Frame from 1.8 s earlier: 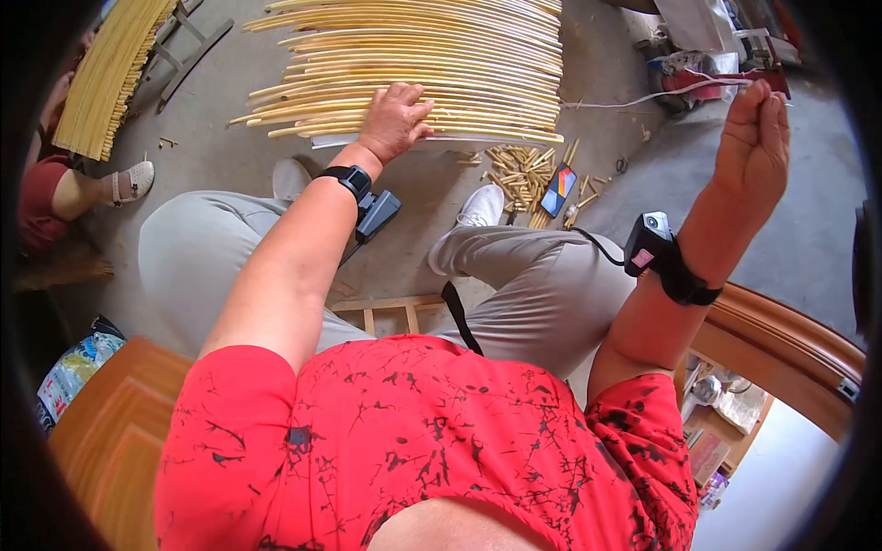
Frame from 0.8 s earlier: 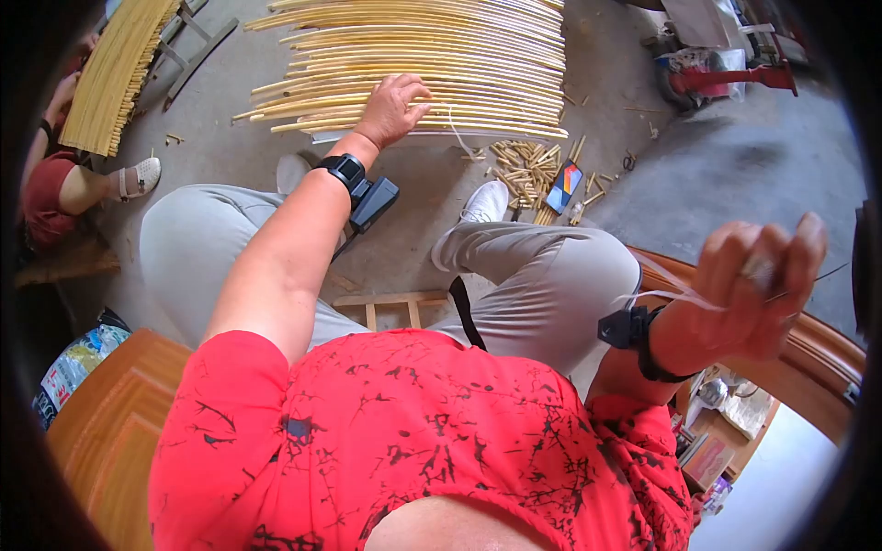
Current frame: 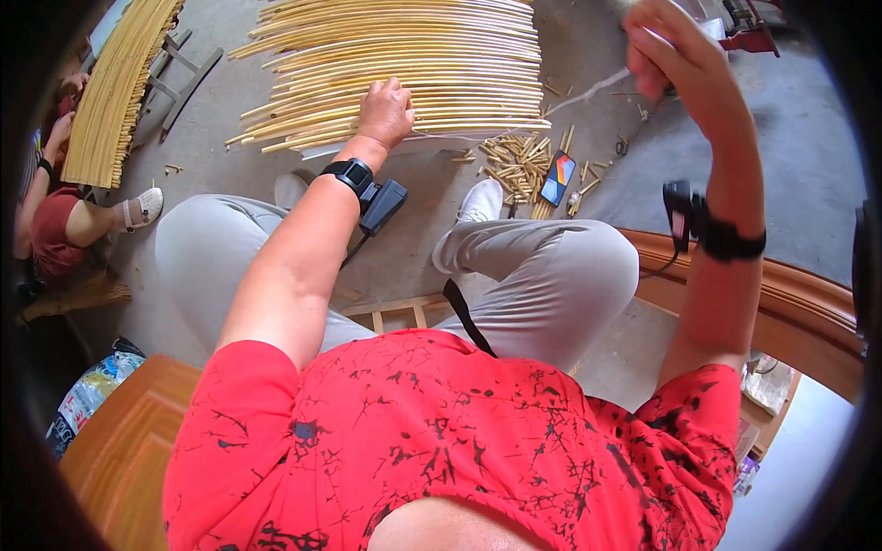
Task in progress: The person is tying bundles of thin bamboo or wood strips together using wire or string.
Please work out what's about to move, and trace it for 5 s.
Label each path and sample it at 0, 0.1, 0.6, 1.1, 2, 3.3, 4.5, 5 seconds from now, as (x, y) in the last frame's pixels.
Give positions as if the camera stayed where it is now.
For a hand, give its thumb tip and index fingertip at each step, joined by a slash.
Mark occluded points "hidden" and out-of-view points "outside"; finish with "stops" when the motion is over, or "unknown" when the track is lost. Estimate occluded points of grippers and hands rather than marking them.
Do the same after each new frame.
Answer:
white string with needle: (558, 107) (555, 85) (432, 110) (427, 107) (423, 102) (549, 61) (557, 127) (563, 122)
left hand: (407, 105)/(405, 104) (407, 103)/(403, 102) (404, 101)/(403, 96) (403, 94)/(398, 91) (415, 107)/(413, 95) (418, 102)/(414, 98) (416, 102)/(414, 99) (418, 114)/(423, 107)
right hand: (633, 37)/(626, 24) (578, 22)/(571, 22) (433, 97)/(427, 93) (425, 96)/(422, 96) (420, 84)/(418, 85) (615, 44)/(615, 46) (643, 139)/(640, 140) (654, 122)/(653, 122)

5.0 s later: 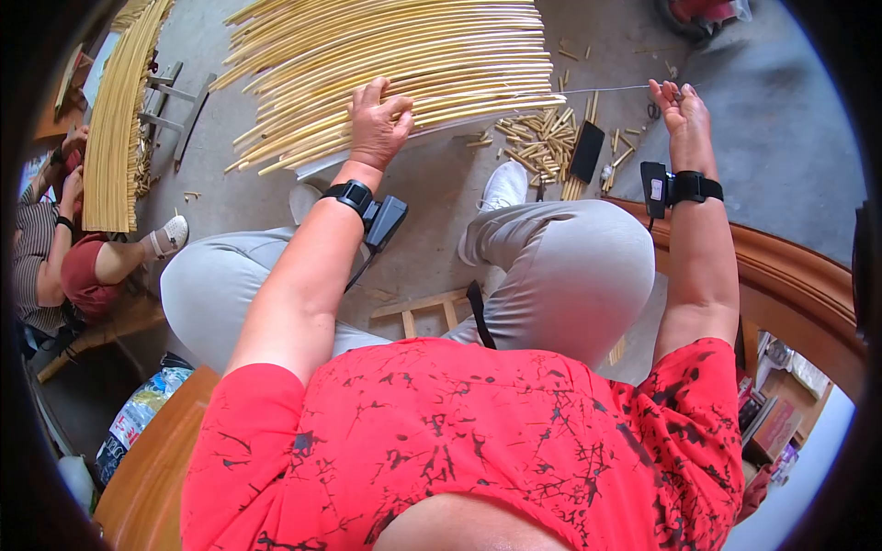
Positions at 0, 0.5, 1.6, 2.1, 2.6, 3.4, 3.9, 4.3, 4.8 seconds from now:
white string with needle: (579, 91) (585, 66) (554, 13) outside (456, 42) (625, 34) (609, 72) (626, 215) (510, 342)
left hand: (409, 110)/(412, 101) (405, 103)/(405, 95) (412, 108)/(408, 104) (412, 108)/(409, 104) (413, 110)/(410, 103) (400, 132)/(392, 114) (400, 125)/(390, 113) (399, 126)/(395, 111) (381, 121)/(379, 94)
right hand: (682, 82)/(680, 82) (710, 45)/(704, 45) outside outside unknown

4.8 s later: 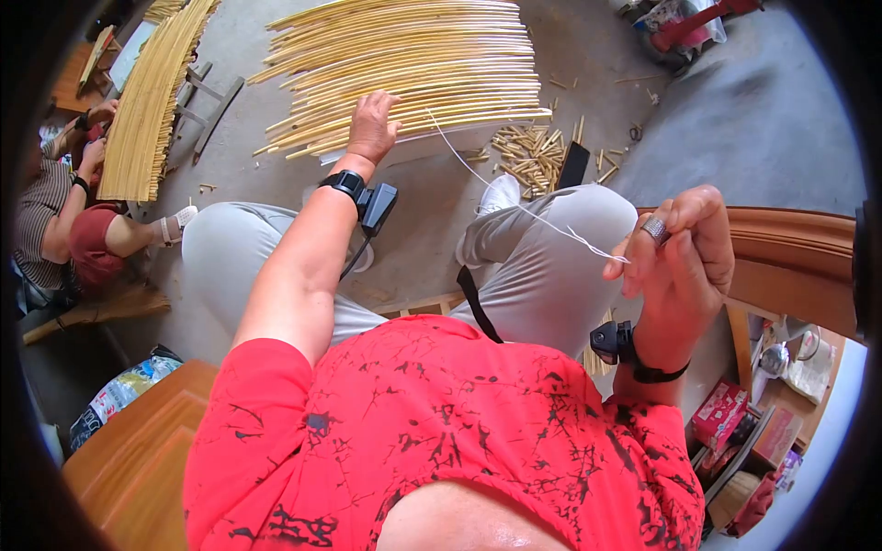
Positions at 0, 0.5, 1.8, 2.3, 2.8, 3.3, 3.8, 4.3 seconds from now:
white string with needle: (510, 200) (512, 224) (504, 95) (496, 98) (503, 94) (498, 90) (493, 82) (499, 90)
red-handled scissors: (528, 201) (528, 201) (528, 201) (532, 215) (548, 210) (488, 113) (458, 106) (460, 116)
left hand: (398, 121)/(399, 98) (431, 152)/(423, 151) (433, 108)/(436, 95) (430, 101)/(428, 98) (421, 96)/(417, 95) (422, 93)/(417, 92) (420, 90)/(421, 86) (426, 106)/(420, 101)
right hand: (684, 222)/(676, 217) (583, 271)/(583, 267) (539, 92)/(537, 91) (519, 237)/(534, 231) (532, 226)/(541, 221) (482, 134)/(497, 111) (460, 118)/(476, 112) (442, 126)/(472, 140)

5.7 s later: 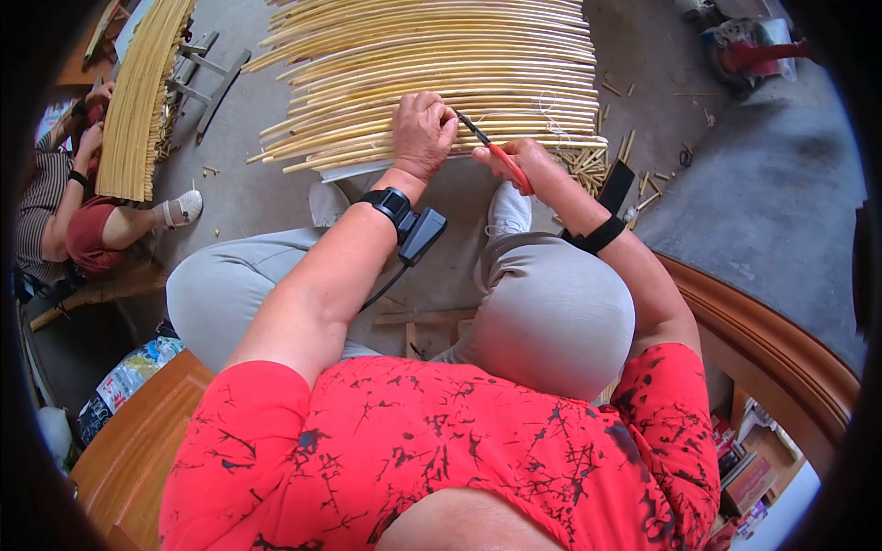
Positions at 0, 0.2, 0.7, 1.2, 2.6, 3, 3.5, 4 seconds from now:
white string with needle: (547, 113) (549, 111) (550, 118) (550, 116) hidden hidden (386, 109) (415, 120)
red-handled scissors: (495, 149) (497, 148) (554, 148) (559, 218) hidden hidden hidden hidden
left hand: (455, 116)/(451, 115) (455, 117)/(450, 116) (454, 115)/(450, 116) (455, 116)/(451, 114) outside/(448, 2) (366, 27)/(369, 28) (378, 89)/(376, 91) (402, 119)/(398, 114)
right hand: (473, 147)/(498, 171) (476, 147)/(499, 173) (530, 146)/(544, 170) (542, 229)/(563, 220) (708, 297)/(714, 278) (627, 215)/(610, 123) (408, 124)/(422, 60) (423, 115)/(430, 114)

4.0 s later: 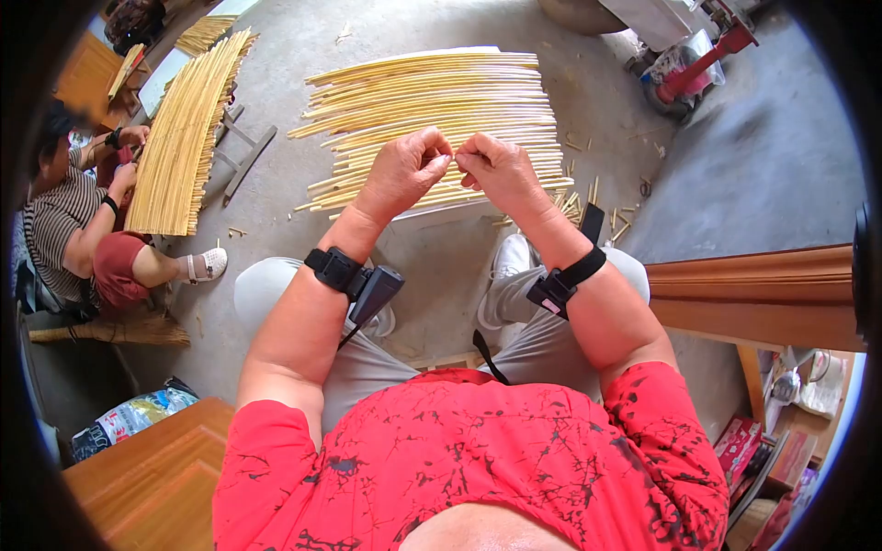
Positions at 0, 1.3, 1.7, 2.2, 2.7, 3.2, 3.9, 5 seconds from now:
white string with needle: (453, 157) (479, 165) (482, 164) (493, 162) (528, 166) (512, 167) (572, 122) (624, 192)
left hand: (447, 155)/(444, 153) (474, 153)/(471, 152) (477, 160)/(472, 158) (470, 154)/(468, 153) (442, 161)/(439, 161) (435, 161)/(431, 164) (418, 147)/(417, 150) (455, 201)/(453, 184)
right hand: (458, 154)/(460, 155) (483, 170)/(494, 173) (487, 161)/(495, 161) (512, 156)/(514, 153) (550, 133)/(552, 133) (524, 160)/(530, 156) (643, 91)/(640, 91) (674, 164)/(664, 160)

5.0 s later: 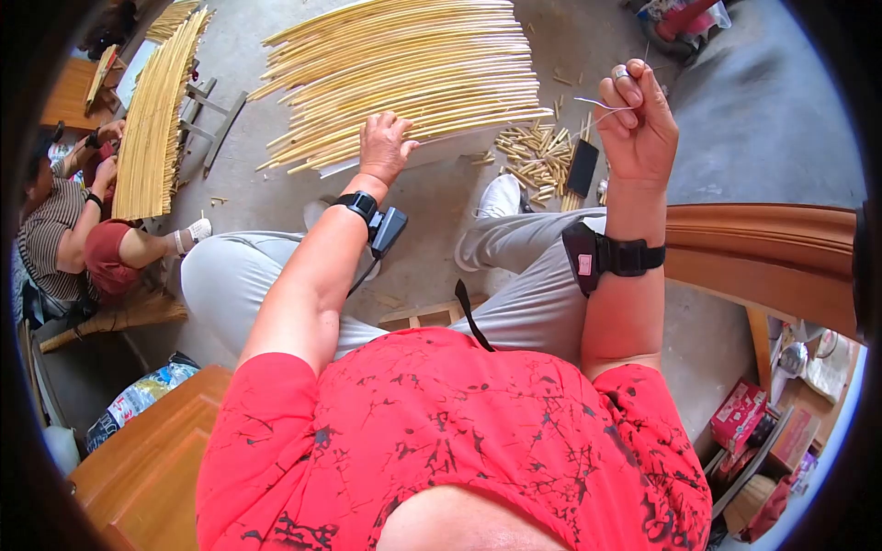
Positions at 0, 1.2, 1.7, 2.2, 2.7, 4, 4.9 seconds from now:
white string with needle: (590, 107) (477, 90) (428, 127) (425, 126) (425, 127) (426, 127) (594, 109)
right hand: (653, 72)/(638, 66) (489, 66)/(486, 67) (425, 109)/(432, 104) (427, 106)/(430, 105) (425, 104)/(430, 102) (425, 103)/(430, 102) (661, 69)/(654, 65)

